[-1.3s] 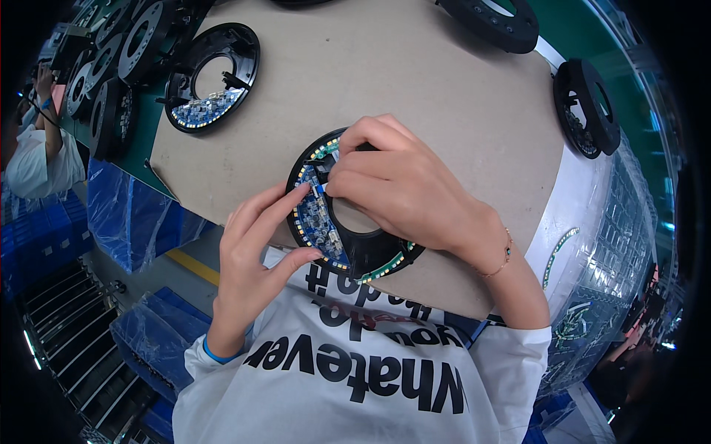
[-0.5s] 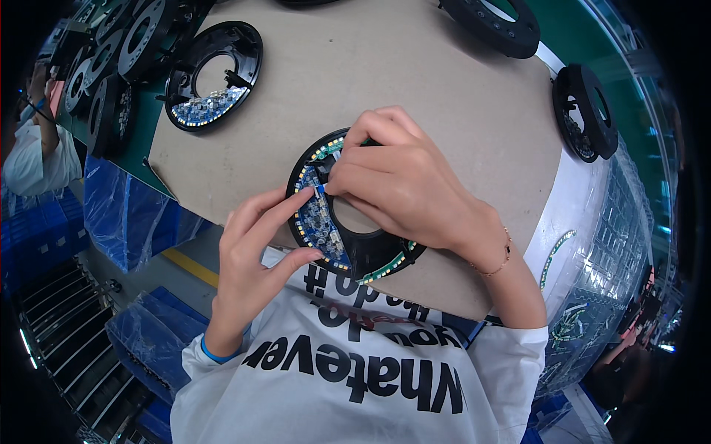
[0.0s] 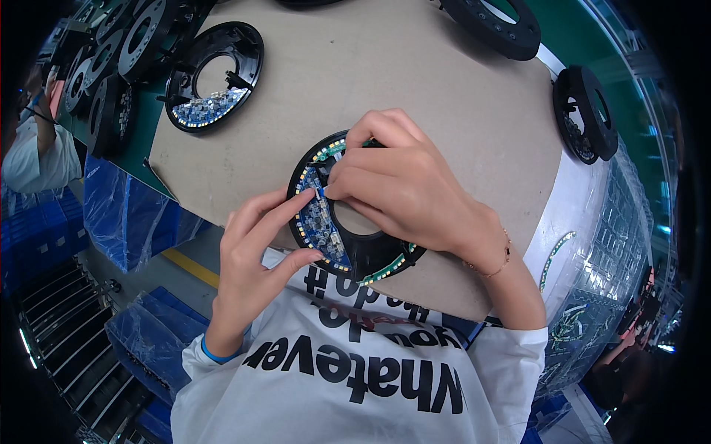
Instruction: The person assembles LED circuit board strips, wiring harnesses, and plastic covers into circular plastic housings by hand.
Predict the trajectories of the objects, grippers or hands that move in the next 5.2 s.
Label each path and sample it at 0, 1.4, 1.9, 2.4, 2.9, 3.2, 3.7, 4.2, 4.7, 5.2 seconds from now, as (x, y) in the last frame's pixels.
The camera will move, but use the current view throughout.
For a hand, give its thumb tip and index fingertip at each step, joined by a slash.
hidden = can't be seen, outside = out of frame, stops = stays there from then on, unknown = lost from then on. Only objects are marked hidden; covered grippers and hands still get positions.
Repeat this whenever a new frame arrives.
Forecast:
black ring housing with blue circuit board: (353, 208) (352, 206) (353, 207) (352, 207) (354, 209) (354, 210) (356, 208) (357, 212) (456, 89) (564, 36)
left hand: (317, 258)/(307, 195) (317, 256)/(307, 195) (319, 256)/(308, 196) (319, 257)/(308, 195) (317, 257)/(310, 195) (317, 258)/(311, 196) (311, 255)/(316, 191) (303, 255)/(318, 191) (294, 223)/(265, 158) (283, 205)/(303, 193)
right hand: (352, 196)/(345, 193) (347, 200)/(349, 195) (347, 207)/(352, 197) (345, 200)/(346, 194) (348, 196)/(351, 189) (345, 195)/(348, 188) (348, 196)/(346, 186) (351, 193)/(350, 184) (482, 55)/(482, 49) (580, 48)/(582, 48)

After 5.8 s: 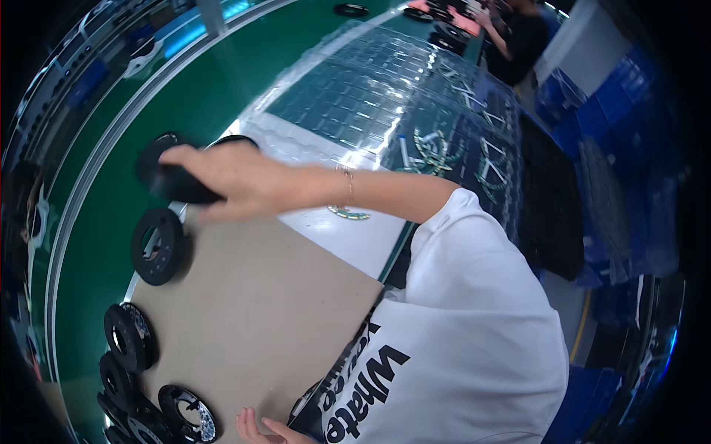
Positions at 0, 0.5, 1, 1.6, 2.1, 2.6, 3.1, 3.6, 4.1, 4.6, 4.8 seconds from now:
black ring housing with blue circuit board: (167, 155) (149, 185) stops
black ring housing with blue circuit board: (183, 174) (263, 318) (266, 316) (266, 317) (266, 322) (266, 322) (267, 325) (251, 351) stops
curved green LED strip with ribbon cables: hidden (432, 149) (441, 110) (442, 87) (354, 235) (254, 335) (255, 332) (296, 384) (266, 381) (283, 401) (262, 368)
left hand: (266, 414)/(247, 407) (291, 364)/(258, 344) (295, 364)/(271, 341) (295, 367)/(283, 345) (267, 382)/(253, 365) (307, 388)/(306, 370) (268, 372)/(290, 363) (256, 379)/(232, 362) (285, 392)/(235, 417) (304, 382)/(263, 372) (279, 385)/(277, 364)
right hand: (207, 218)/(176, 168) (359, 199)/(337, 162) (444, 117)/(446, 116) (453, 85)/(457, 84) (396, 214)/(397, 205) (283, 335)/(275, 325) (281, 311)/(279, 300) (321, 356)/(313, 347) (303, 381)/(310, 370) (322, 391)/(323, 382) (304, 360)/(299, 353)

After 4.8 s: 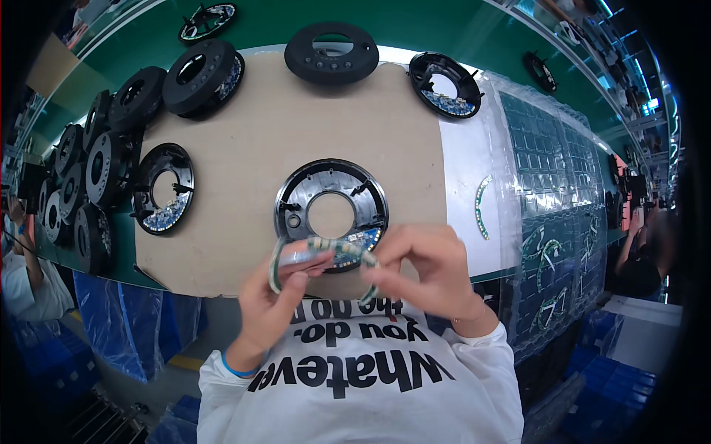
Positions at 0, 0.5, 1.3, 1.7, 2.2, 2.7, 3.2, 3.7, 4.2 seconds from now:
black ring housing with blue circuit board: (331, 214) (331, 214) (331, 214) (331, 214) (331, 214) (326, 222) (325, 222) (325, 223) (318, 224)
black ring housing with blue circuit board: (539, 72) (539, 72) (539, 72) (539, 72) (539, 72) (539, 72) (539, 72) (454, 32) (452, 14)
curved green LED strip with ribbon cables: (328, 244) (323, 162) (324, 176) (315, 177) (319, 177) (319, 177) (327, 176) (335, 185) (333, 186)
left hand: (299, 269)/(318, 250) (262, 201)/(290, 195) (269, 215)/(283, 189) (262, 207)/(268, 186) (266, 217)/(275, 199) (277, 231)/(290, 194) (279, 230)/(292, 196) (277, 233)/(288, 205) (277, 234)/(288, 205)
right hand: (363, 278)/(369, 269) (358, 176)/(350, 165) (368, 176)/(354, 170) (368, 188)/(350, 178) (369, 189)/(351, 178) (366, 203)/(353, 186) (370, 177)/(367, 160) (453, 53)/(460, 39) (479, 22)/(472, 21)

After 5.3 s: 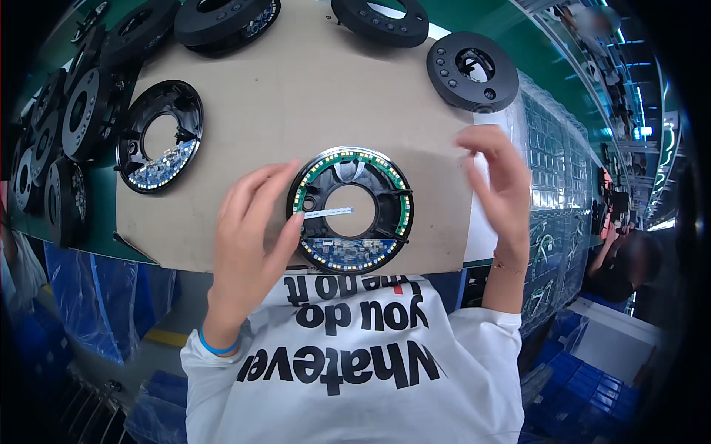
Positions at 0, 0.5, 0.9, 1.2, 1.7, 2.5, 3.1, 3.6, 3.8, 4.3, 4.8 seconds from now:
black ring housing with blue circuit board: (350, 210) (323, 215) (320, 210) (320, 207) (321, 207) (318, 208) (317, 210) stops
curved green LED strip with ribbon cables: (353, 157) (367, 251) (355, 253) (352, 256) (346, 259) stops
left hand: (297, 219)/(298, 176) (280, 222)/(270, 151) (278, 189)/(300, 110) (282, 186)/(282, 119) (288, 185)/(292, 107) (270, 183)/(287, 131) (293, 198)/(289, 189) (277, 188)/(272, 180) (274, 191)/(269, 177) (273, 211)/(273, 178) (275, 212)/(273, 181)
right hand: (463, 163)/(460, 142) (352, 209)/(329, 221) (329, 191)/(311, 186) (321, 187)/(308, 177) (309, 185)/(302, 170) (312, 183)/(298, 179) (308, 186)/(302, 178) (309, 192)/(301, 180) (314, 192)/(314, 185) (314, 197)/(317, 192) (312, 197)/(306, 188)

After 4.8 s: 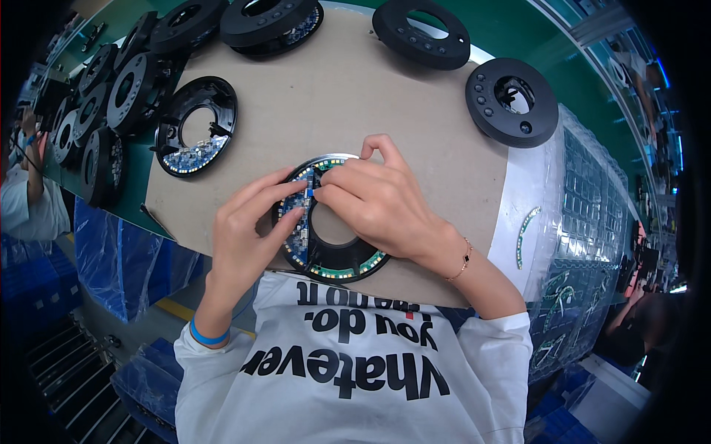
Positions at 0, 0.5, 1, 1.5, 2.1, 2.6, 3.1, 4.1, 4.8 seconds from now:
left hand: (299, 212)/(301, 182) (299, 211)/(300, 183) (301, 211)/(300, 185) (301, 210)/(300, 187) (301, 211)/(301, 187) (299, 211)/(301, 187) (300, 211)/(300, 185) (299, 210)/(294, 186) (303, 233)/(302, 192)
right hand: (336, 205)/(330, 195) (333, 204)/(329, 198) (332, 203)/(329, 197) (333, 204)/(329, 196) (331, 202)/(332, 199) (329, 201)/(335, 200) (330, 203)/(336, 202) (336, 205)/(345, 203) (333, 207)/(343, 207)

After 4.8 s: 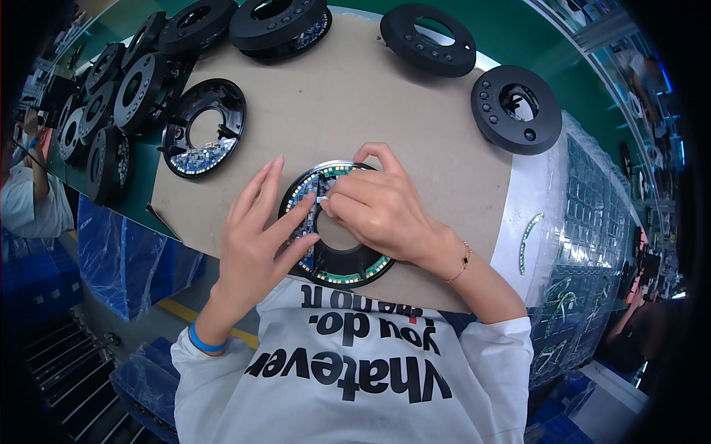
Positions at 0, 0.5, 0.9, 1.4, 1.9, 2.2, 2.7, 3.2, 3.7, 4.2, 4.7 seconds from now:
black ring housing with blue circuit board: (339, 223) (337, 231) (384, 154) (499, 21) (509, 12) stops
black ring housing with blue circuit board: (517, 109) (517, 109) (517, 109) (517, 109) (510, 113) (513, 123) (434, 178) (402, 182) (400, 192) (404, 190) (422, 185)
curved green LED strip with ribbon cables: (361, 276) (360, 280) (416, 217) (499, 32) (511, 26) stops
curved green LED strip with ribbon cables: hidden hidden hidden hidden hidden hidden (578, 311) (561, 299) (563, 308) (607, 335) (472, 182)
left hand: (310, 237)/(310, 197) (296, 235)/(293, 184) (280, 227)/(270, 181) (261, 224)/(265, 198) (248, 222)/(259, 203) (295, 206)/(316, 192) (361, 217)/(383, 168) (344, 198)/(367, 172) (344, 213)/(365, 196) (343, 212)/(365, 189) (412, 240)/(440, 205)
right hand: (340, 211)/(350, 212) (351, 210)/(347, 190) (409, 127)/(406, 120) (510, 31)/(510, 30) (511, 92)/(522, 83) (515, 120)/(527, 95) (416, 261)/(409, 233) (544, 295)/(555, 294) (550, 314)/(565, 312) (608, 349)/(616, 345) (508, 234)/(493, 207)

